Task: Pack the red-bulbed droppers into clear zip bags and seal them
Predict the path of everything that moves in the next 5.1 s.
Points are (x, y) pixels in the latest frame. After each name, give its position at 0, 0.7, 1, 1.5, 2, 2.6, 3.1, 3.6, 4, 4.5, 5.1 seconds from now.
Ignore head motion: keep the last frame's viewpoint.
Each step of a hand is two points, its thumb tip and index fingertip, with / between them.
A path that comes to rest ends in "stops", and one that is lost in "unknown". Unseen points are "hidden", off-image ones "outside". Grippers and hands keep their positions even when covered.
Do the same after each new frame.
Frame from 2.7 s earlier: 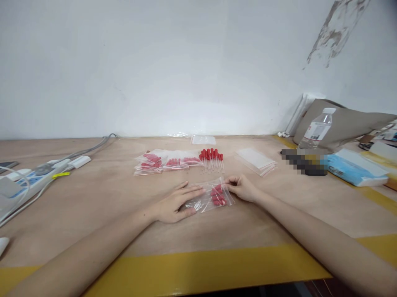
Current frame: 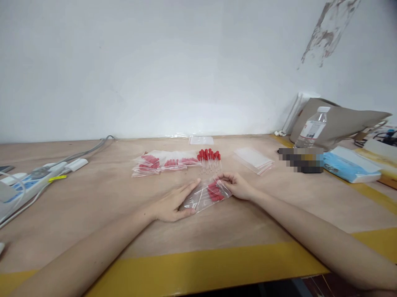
clear zip bag: (207, 194) (209, 194) (211, 194) (213, 193) (204, 186) (169, 153) (167, 158) stops
clear zip bag: hidden hidden hidden hidden hidden (249, 156) (232, 148) (204, 192) stops
red-bulbed dropper: hidden hidden hidden hidden hidden hidden hidden hidden (217, 160) (230, 157) (229, 173)
left hand: (195, 212)/(200, 182) (195, 212)/(205, 188) (195, 212)/(207, 191) (195, 210)/(204, 184) (195, 181)/(200, 174) (171, 153)/(171, 148) (177, 162)/(176, 154) (196, 207)/(205, 192) (195, 207)/(203, 199) (195, 207)/(205, 196) (196, 207)/(205, 195)
right hand: (217, 183)/(214, 182) (218, 173)/(218, 183) (219, 180)/(224, 183) (219, 182)/(216, 182) (216, 186)/(209, 180) (250, 163)/(255, 164) (242, 160)/(237, 156) (220, 178)/(215, 177) (216, 161)/(220, 156) (229, 155)/(232, 141) (231, 169)/(236, 162)

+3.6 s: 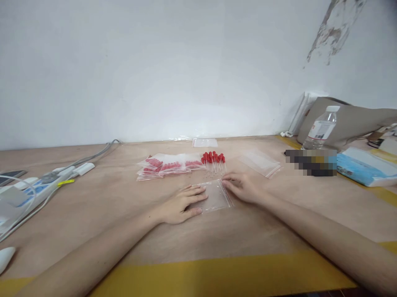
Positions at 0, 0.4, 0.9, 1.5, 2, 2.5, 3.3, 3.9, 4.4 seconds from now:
red-bulbed dropper: hidden (222, 163) (235, 159) (235, 177) (221, 192) (219, 191) (215, 198) stops
red-bulbed dropper: hidden hidden hidden hidden hidden hidden hidden (221, 162) (241, 164)
left hand: (202, 212)/(211, 196) (201, 212)/(208, 203) (201, 212)/(210, 200) (202, 212)/(211, 199) (201, 211)/(210, 192) (201, 210)/(208, 189) (201, 206)/(209, 191) (200, 204)/(194, 204) (201, 206)/(208, 196)
right hand: (226, 181)/(220, 181) (220, 163)/(225, 158) (234, 157)/(236, 143) (236, 172)/(242, 164) (231, 192)/(232, 188) (228, 193)/(228, 187) (227, 195)/(226, 199) (220, 165)/(222, 159) (238, 163)/(242, 149)

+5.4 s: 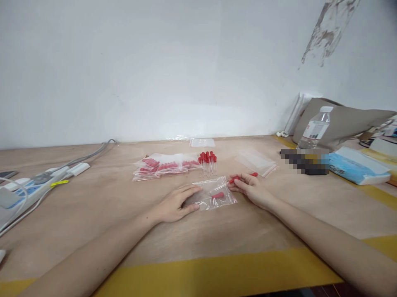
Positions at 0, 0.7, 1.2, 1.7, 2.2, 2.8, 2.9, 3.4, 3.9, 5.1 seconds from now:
red-bulbed dropper: (226, 184) (210, 195) hidden hidden hidden hidden hidden hidden hidden hidden
red-bulbed dropper: (247, 177) (255, 195) (253, 185) (247, 189) (222, 187) (214, 195) hidden hidden hidden hidden
red-bulbed dropper: hidden hidden hidden hidden hidden hidden hidden (213, 164) (238, 172) (216, 190)
right hand: (234, 180)/(233, 177) (251, 194)/(253, 187) (257, 190)/(259, 192) (255, 191)/(256, 193) (229, 188)/(223, 188) (223, 185)/(222, 184) (226, 177)/(226, 177) (209, 152)/(210, 155) (242, 158)/(246, 158) (221, 192)/(224, 189)

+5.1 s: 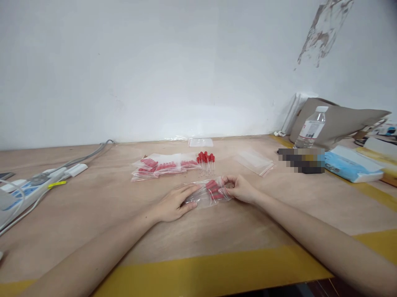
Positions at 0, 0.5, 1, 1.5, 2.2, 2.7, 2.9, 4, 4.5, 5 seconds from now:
clear zip bag: (209, 192) (211, 192) (211, 192) (212, 191) (211, 191) (209, 192) (211, 192) (223, 159) stops
red-bulbed dropper: hidden (213, 163) (222, 159) (233, 178) (225, 183) (212, 188) hidden hidden hidden hidden
left hand: (197, 204)/(203, 186) (196, 205)/(205, 194) (196, 205)/(203, 197) (196, 204)/(204, 194) (195, 204)/(204, 192) (196, 204)/(203, 189) (196, 203)/(203, 188) (205, 179)/(205, 176) (211, 160)/(205, 161) (199, 174)/(198, 180)
right hand: (220, 192)/(222, 189) (213, 157)/(214, 157) (225, 146)/(228, 145) (239, 167)/(244, 166) (235, 176)/(239, 175) (221, 186)/(219, 187) (223, 182)/(221, 185) (236, 156)/(238, 161) (256, 158)/(261, 159) (252, 160)/(255, 162)

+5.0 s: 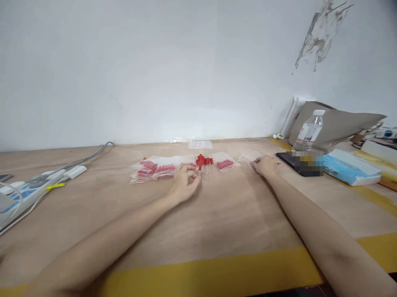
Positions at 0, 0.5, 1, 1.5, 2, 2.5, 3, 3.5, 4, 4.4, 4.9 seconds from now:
clear zip bag: (249, 161) (206, 195) (214, 196) (212, 195) (210, 194) (208, 196) (209, 192) (213, 195) stops
red-bulbed dropper: (198, 168) (182, 176) (222, 178) (238, 178) (226, 188) (220, 194) (215, 196) stops
red-bulbed dropper: hidden hidden hidden hidden hidden hidden hidden hidden (212, 164) (240, 166) (228, 183)
left hand: (198, 176)/(197, 183) (181, 179)/(180, 187) (202, 209)/(210, 198) (199, 206)/(207, 199) (199, 208)/(207, 192) (200, 206)/(208, 193) (198, 207)/(205, 193) (196, 208)/(207, 198) stops
right hand: (252, 162)/(254, 164) (209, 192)/(209, 192) (228, 166)/(227, 165) (242, 167)/(244, 166) (233, 182)/(237, 179) (226, 196)/(230, 191) (224, 195)/(227, 195) (221, 167)/(220, 169) (212, 160)/(212, 158) (244, 156)/(243, 153) (236, 178)/(240, 176)

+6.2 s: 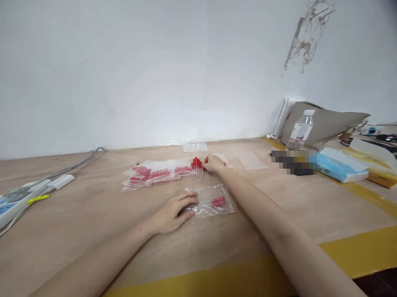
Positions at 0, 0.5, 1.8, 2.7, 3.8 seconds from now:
red-bulbed dropper: (203, 170) (238, 174) (210, 201) hidden hidden
red-bulbed dropper: hidden hidden hidden (244, 175) (209, 195)
right hand: (201, 165)/(204, 163) (241, 158)/(243, 163) (226, 176)/(227, 180) (251, 162)/(253, 163) (206, 163)/(207, 163)

